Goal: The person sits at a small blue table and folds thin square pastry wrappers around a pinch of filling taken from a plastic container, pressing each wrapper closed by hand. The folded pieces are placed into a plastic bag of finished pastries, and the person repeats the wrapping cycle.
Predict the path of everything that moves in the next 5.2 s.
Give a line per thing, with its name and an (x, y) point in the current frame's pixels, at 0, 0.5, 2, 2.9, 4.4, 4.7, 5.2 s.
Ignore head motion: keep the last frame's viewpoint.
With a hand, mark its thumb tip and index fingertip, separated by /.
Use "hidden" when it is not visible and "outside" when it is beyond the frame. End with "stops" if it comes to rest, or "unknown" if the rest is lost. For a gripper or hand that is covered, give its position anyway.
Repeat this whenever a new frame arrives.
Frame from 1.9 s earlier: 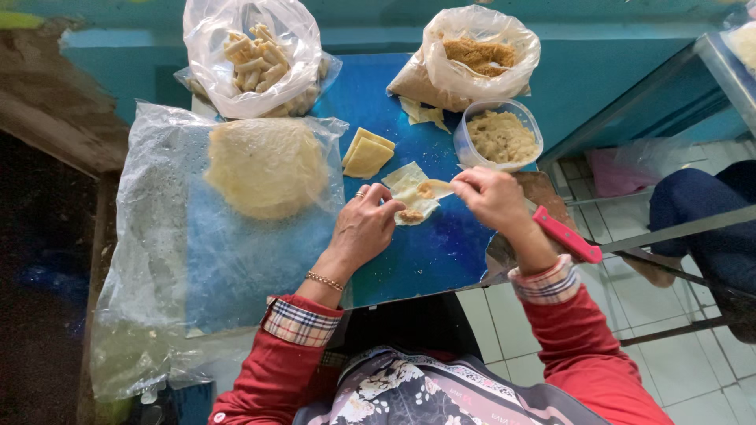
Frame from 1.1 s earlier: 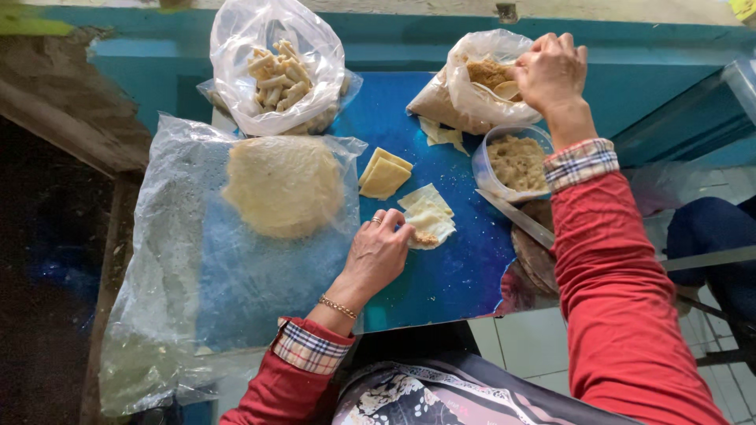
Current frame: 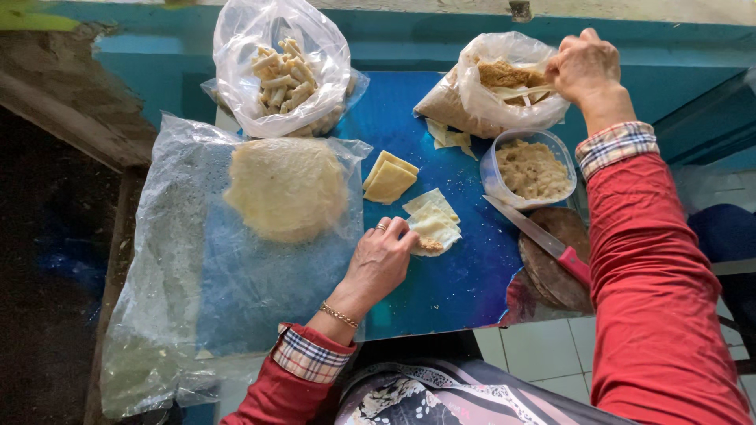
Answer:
plastic bag of brown filling: (496, 85) (492, 86) (477, 88) (504, 91) stops
left hand: (405, 249)/(410, 241) (404, 249)/(410, 242) (402, 247)/(409, 240) (402, 240)/(398, 239) (413, 242)/(404, 242) (419, 239)/(411, 234) (422, 237)/(419, 227)
right hand: (546, 65)/(546, 71) (505, 103)/(529, 92) (506, 65)/(505, 59) (435, 233)/(432, 228) (453, 239)/(462, 236) (450, 236)/(457, 231) (445, 236)/(449, 232)

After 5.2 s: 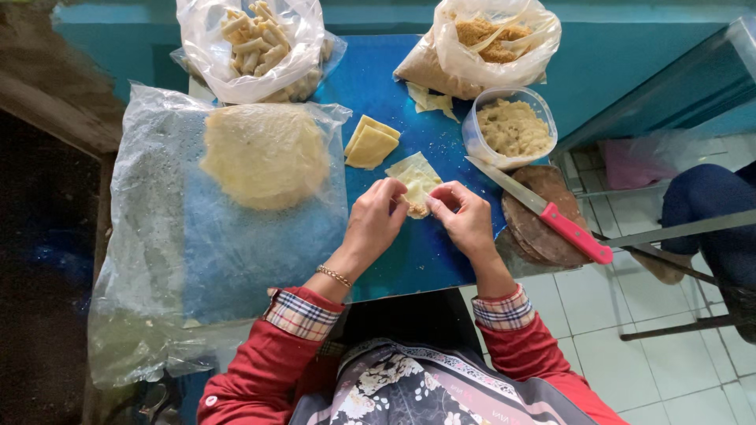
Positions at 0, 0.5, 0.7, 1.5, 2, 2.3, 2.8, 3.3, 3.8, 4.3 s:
thin pastry wrapper: (417, 201) (418, 200) (417, 201) (409, 195) (411, 195) (409, 193) stops
left hand: (405, 201)/(401, 191) (412, 219)/(409, 217) (405, 217)/(405, 214) (404, 193)/(397, 191) (406, 192)/(400, 191) (403, 192)/(399, 191) (401, 192)/(396, 191) (401, 202)/(401, 198) (395, 220)/(400, 209) (395, 219)/(400, 208)
right hand: (429, 200)/(433, 196) (423, 222)/(423, 201) (421, 224)/(417, 206) (412, 204)/(416, 199) (417, 192)/(417, 190) (414, 197)/(413, 191) (412, 195)/(419, 189) (415, 193)/(412, 188) stops

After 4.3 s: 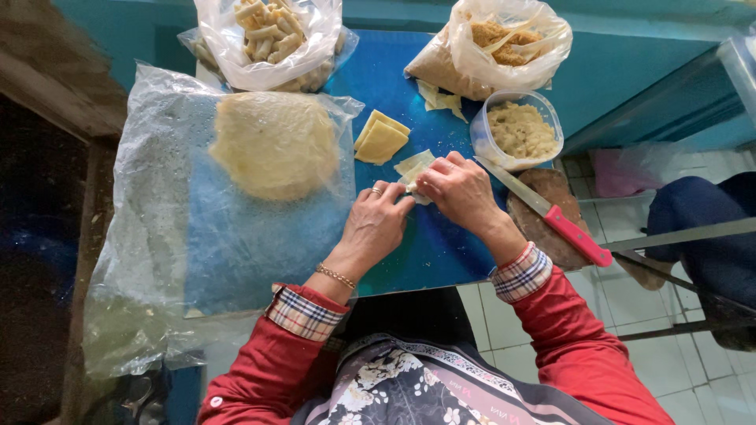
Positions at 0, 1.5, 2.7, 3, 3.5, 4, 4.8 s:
thin pastry wrapper: (412, 187) (413, 186) (414, 184) (414, 181) (418, 167) (436, 231) (432, 225)
left hand: (402, 216)/(408, 204) (397, 217)/(405, 194) (403, 216)/(416, 188) (400, 217)/(409, 194) (400, 217)/(408, 194) (398, 227)/(413, 212) (395, 214)/(402, 200)
right hand: (420, 186)/(423, 183) (421, 189)/(424, 183) (422, 185)/(424, 179) (425, 188)/(432, 186) (433, 159)/(430, 157) (446, 236)/(444, 230) (440, 238)/(439, 218)

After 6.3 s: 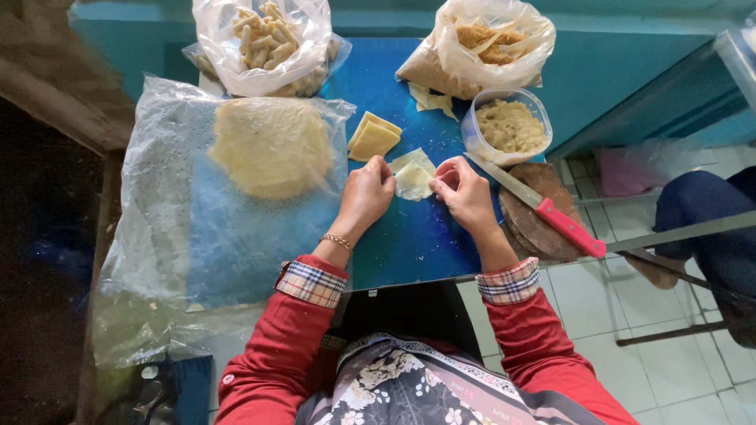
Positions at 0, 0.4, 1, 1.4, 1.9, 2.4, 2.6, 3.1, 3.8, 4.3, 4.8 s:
small translucent plastic spoon: (483, 45) (483, 45) (483, 45) (483, 45) (483, 45) (483, 51) (487, 52) (472, 46) (471, 102) (427, 198) (441, 188)
thin pastry wrapper: (412, 182) (415, 198) (410, 204) (406, 205) (411, 204) stops
left hand: (391, 177)/(386, 176) (394, 193)/(389, 187) (392, 211)/(383, 202) (389, 212)/(383, 206) (390, 211)/(380, 212) (390, 211)/(381, 213) (389, 211)/(382, 211) (389, 209)/(381, 211) (388, 199)/(389, 195) (400, 217)/(410, 208) (394, 216)/(404, 200)
right hand: (434, 180)/(440, 175) (436, 188)/(437, 184) (505, 166)/(497, 153) (436, 212)/(411, 195) (502, 41)/(506, 37) (509, 40)/(506, 41) (510, 35)/(505, 37) (470, 41)/(469, 37) (504, 100)/(494, 100) (442, 198)/(438, 192) (463, 186)/(455, 181)

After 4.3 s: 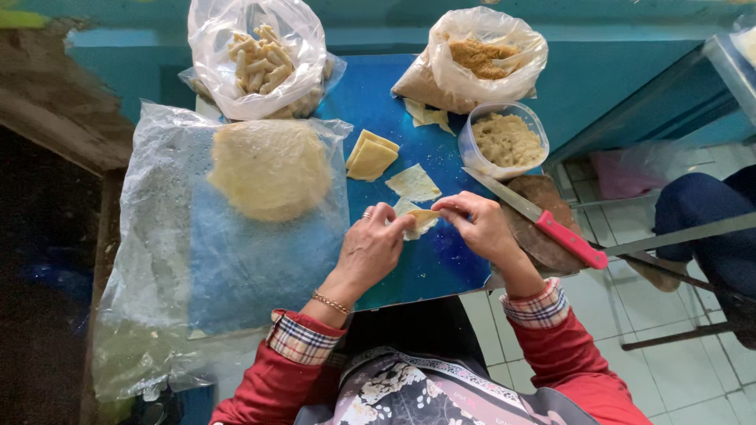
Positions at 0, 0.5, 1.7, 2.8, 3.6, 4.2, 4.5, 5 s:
small translucent plastic spoon: (426, 215) (441, 205) (494, 64) stops
left hand: (400, 234)/(410, 224) (394, 233)/(404, 217) (390, 232)/(377, 229) (406, 236)/(403, 232) (397, 214)/(392, 208) (405, 232)/(400, 231) (404, 224)/(397, 228) (405, 234)/(400, 230)
right hand: (441, 214)/(437, 207) (462, 201)/(454, 196) (450, 199)/(452, 195) (413, 240)/(410, 222) (411, 221)/(409, 216) (411, 230)/(414, 225) stops

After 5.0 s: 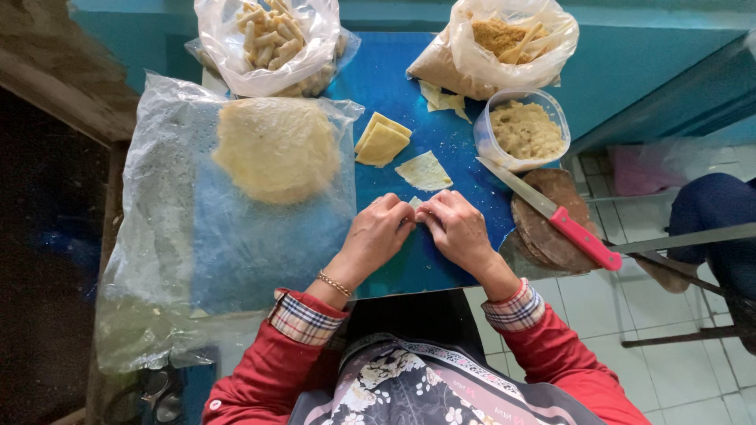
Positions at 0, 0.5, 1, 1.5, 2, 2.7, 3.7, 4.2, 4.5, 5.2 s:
thin pastry wrapper: (416, 209) (415, 212) (412, 200) (342, 36) hidden hidden hidden hidden hidden hidden
thin pastry wrapper: (424, 172) (424, 172) (424, 172) (424, 172) (428, 171) (427, 173) (422, 187) (415, 205) stops
left hand: (413, 223)/(407, 219) (415, 225)/(411, 210) (406, 205)/(402, 201) (393, 215)/(396, 208) (410, 193)/(405, 193) (407, 175)/(402, 177) (398, 183)/(392, 185) (391, 201)/(384, 203) (392, 209)/(384, 206) (398, 220)/(395, 220)
right hand: (421, 215)/(422, 212) (423, 219)/(427, 213) (420, 220)/(419, 195) (352, 40)/(344, 14) (443, 180)/(456, 173) (435, 182)/(451, 164) (440, 180)/(445, 173) (440, 203)/(446, 203) (496, 175)/(507, 153) (450, 207)/(423, 185)

